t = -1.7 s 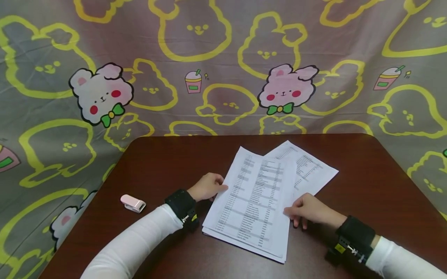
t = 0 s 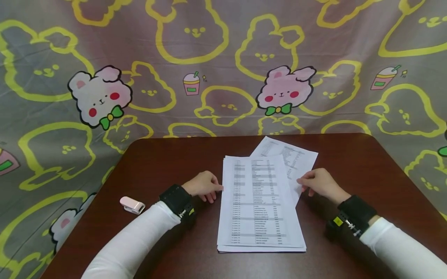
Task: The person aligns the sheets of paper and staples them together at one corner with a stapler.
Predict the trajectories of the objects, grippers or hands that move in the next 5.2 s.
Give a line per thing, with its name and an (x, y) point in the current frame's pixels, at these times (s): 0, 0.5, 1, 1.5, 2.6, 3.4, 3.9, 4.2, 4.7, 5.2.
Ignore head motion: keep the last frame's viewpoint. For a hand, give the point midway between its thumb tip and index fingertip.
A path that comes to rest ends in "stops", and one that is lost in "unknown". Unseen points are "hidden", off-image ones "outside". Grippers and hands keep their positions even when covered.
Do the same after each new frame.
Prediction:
single printed paper sheet: (281, 169) (281, 169) (280, 167) (281, 168) (282, 165) (287, 165) (300, 167) (311, 165) (327, 162) (342, 161)
left hand: (212, 188) (212, 167) (230, 159) (242, 158) (272, 165) (272, 165) (274, 164) (277, 164) (281, 165) (287, 162)
right hand: (285, 180) (296, 158) (304, 155) (304, 155) (290, 161) (292, 162) (305, 157) (315, 154) (334, 151) (357, 148)

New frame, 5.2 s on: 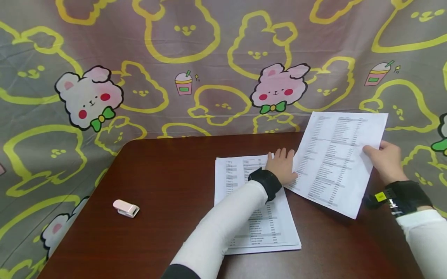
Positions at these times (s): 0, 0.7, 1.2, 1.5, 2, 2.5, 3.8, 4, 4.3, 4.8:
single printed paper sheet: (335, 160) (331, 160) (333, 155) (339, 159) (320, 169) (291, 179) (257, 198) (256, 200) stops
left hand: (282, 161) (277, 155) (285, 158) (292, 164) (273, 179) (249, 186) (216, 203) (214, 205) (210, 209) (207, 210)
right hand: (351, 145) (344, 142) (343, 130) (348, 129) (327, 138) (300, 150) (266, 173) (266, 175) (265, 180) (264, 181)

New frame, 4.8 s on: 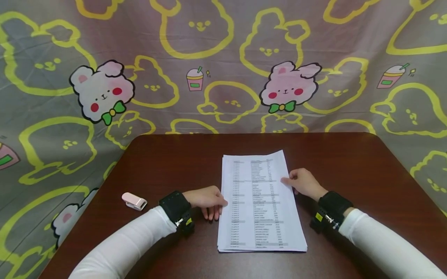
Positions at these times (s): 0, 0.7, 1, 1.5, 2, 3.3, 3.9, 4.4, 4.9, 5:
stack of printed paper sheets: (260, 200) (260, 200) (260, 200) (260, 200) (261, 199) (258, 183) (262, 150) (261, 162) stops
left hand: (215, 207) (209, 198) (210, 191) (213, 184) (212, 182) (220, 174) (220, 150) (222, 144) (226, 131) (226, 132)
right hand: (272, 180) (283, 178) (287, 181) (283, 179) (282, 179) (269, 170) (274, 145) (274, 146) (275, 139) (274, 142)

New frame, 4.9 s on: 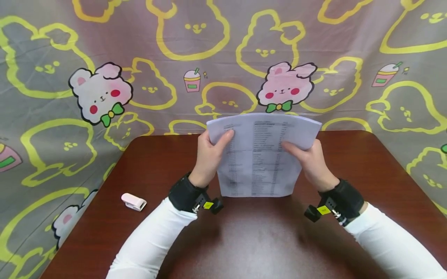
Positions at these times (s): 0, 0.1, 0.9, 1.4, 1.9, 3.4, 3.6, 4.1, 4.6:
stack of printed paper sheets: (258, 157) (257, 159) (257, 159) (256, 157) (256, 158) (259, 158) (259, 164) (263, 173) (268, 182)
left hand: (223, 131) (222, 132) (214, 125) (219, 122) (217, 122) (233, 162) (234, 164) (228, 181) (206, 189)
right hand: (271, 138) (271, 141) (269, 142) (269, 142) (268, 143) (264, 157) (264, 160) (267, 169) (271, 174)

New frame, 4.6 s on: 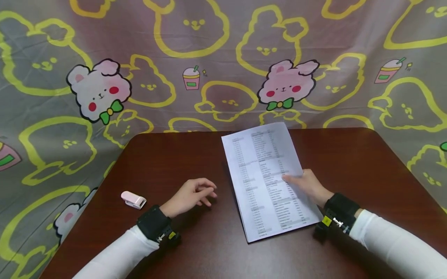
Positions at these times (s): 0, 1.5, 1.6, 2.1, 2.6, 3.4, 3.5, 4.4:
small pink stapler: (133, 199) (134, 200) (135, 200) (137, 200) (143, 199) (167, 186) (173, 183) (211, 172)
left hand: (206, 188) (121, 192) (125, 194) (129, 190) (139, 195) (159, 187) (165, 183) (203, 172)

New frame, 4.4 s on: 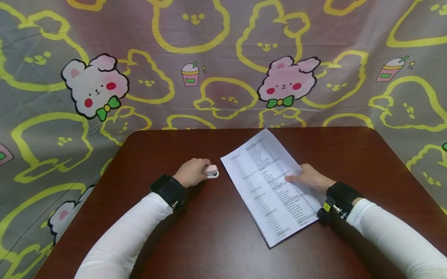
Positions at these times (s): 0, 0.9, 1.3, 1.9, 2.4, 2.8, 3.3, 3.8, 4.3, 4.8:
left hand: (201, 171) (210, 168) (210, 169) (209, 169) (209, 171) (214, 163) (222, 150) stops

